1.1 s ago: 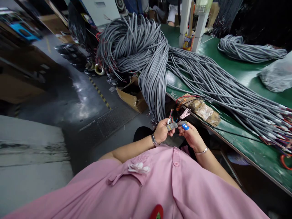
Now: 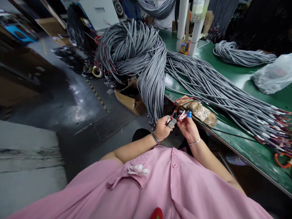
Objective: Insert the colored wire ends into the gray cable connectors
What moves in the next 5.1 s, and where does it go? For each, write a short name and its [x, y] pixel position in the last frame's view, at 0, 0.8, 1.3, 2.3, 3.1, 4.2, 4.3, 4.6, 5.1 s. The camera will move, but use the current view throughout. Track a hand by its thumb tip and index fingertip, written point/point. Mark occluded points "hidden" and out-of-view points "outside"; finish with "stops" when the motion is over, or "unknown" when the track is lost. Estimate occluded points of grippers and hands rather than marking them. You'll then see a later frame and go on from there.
gray cable end with colored wires: [172, 123] [172, 125] [173, 124] [174, 125] [174, 126] [173, 130] [173, 130] [171, 127] [173, 122]
left hand: [176, 121]/[174, 123] [176, 123]/[174, 124] [177, 122]/[174, 124] [177, 122]/[175, 124] [177, 124]/[175, 126] [178, 129]/[175, 131] [177, 128]/[175, 130] [175, 124]/[173, 126] [177, 119]/[174, 122]
right hand: [188, 113]/[184, 116] [192, 113]/[183, 116] [189, 113]/[183, 116] [188, 113]/[184, 115] [190, 113]/[184, 116] [179, 126]/[179, 127] [179, 126]/[179, 127] [181, 123]/[179, 125] [189, 112]/[185, 115]

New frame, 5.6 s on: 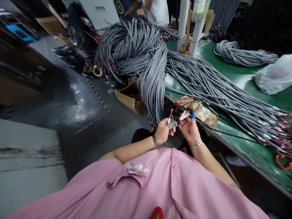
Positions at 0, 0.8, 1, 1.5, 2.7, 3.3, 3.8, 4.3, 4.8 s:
gray cable end with colored wires: [172, 125] [170, 132] [172, 138] [170, 137] [165, 131] [167, 132] [166, 132] [166, 128] [167, 127]
pink spring clip: [170, 116] [170, 125] hidden hidden hidden hidden hidden hidden hidden
left hand: [176, 122]/[174, 124] [173, 130]/[174, 135] [173, 138]/[173, 142] [175, 137]/[174, 138] [168, 128]/[168, 130] [171, 130]/[169, 134] [171, 130]/[169, 134] [169, 126]/[168, 129] [171, 126]/[169, 130]
right hand: [193, 115]/[186, 118] [181, 130]/[180, 127] [176, 136]/[176, 133] [177, 135]/[177, 135] [172, 130]/[174, 130] [172, 128]/[172, 129] [172, 129]/[171, 128] [174, 126]/[174, 127] [173, 125]/[173, 124]

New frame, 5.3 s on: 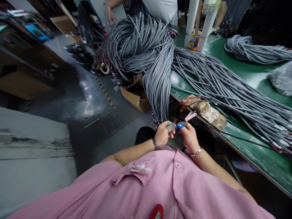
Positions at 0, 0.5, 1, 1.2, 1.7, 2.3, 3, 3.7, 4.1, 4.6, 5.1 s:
gray cable end with colored wires: [172, 127] [172, 127] [177, 127] [180, 126] [180, 126] [177, 127] [179, 124] [178, 125] stops
left hand: [175, 125]/[173, 129] [175, 126]/[173, 129] [181, 127]/[179, 129] [184, 126]/[182, 128] [183, 126]/[182, 128] [180, 128]/[180, 129] [182, 125]/[182, 126] [182, 125]/[180, 127] stops
right hand: [180, 125]/[180, 126] [184, 124]/[182, 124] [202, 116]/[192, 118] [198, 114]/[189, 118] [197, 113]/[189, 117] [197, 114]/[190, 117] [199, 112]/[189, 116] [196, 114]/[189, 117] stops

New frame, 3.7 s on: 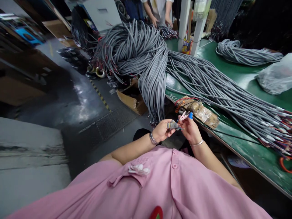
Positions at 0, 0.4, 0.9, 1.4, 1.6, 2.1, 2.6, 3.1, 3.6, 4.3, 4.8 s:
right hand: [189, 114]/[183, 117] [192, 114]/[184, 117] [190, 115]/[185, 117] [190, 113]/[184, 116] [192, 114]/[184, 117] [189, 114]/[185, 116] [193, 113]/[184, 117] [190, 115]/[184, 117] [189, 114]/[185, 116] [191, 114]/[184, 118] [177, 126]/[176, 124]

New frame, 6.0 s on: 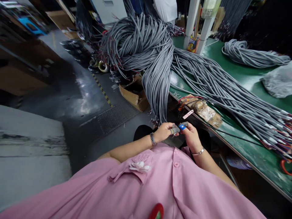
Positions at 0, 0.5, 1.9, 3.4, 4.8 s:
gray cable end with colored wires: [175, 130] [172, 126] [172, 128] [170, 125] [171, 126]
left hand: [180, 130]/[178, 133] [176, 124]/[175, 126] [177, 127]/[175, 129] [174, 124]/[173, 126] [175, 123]/[173, 126]

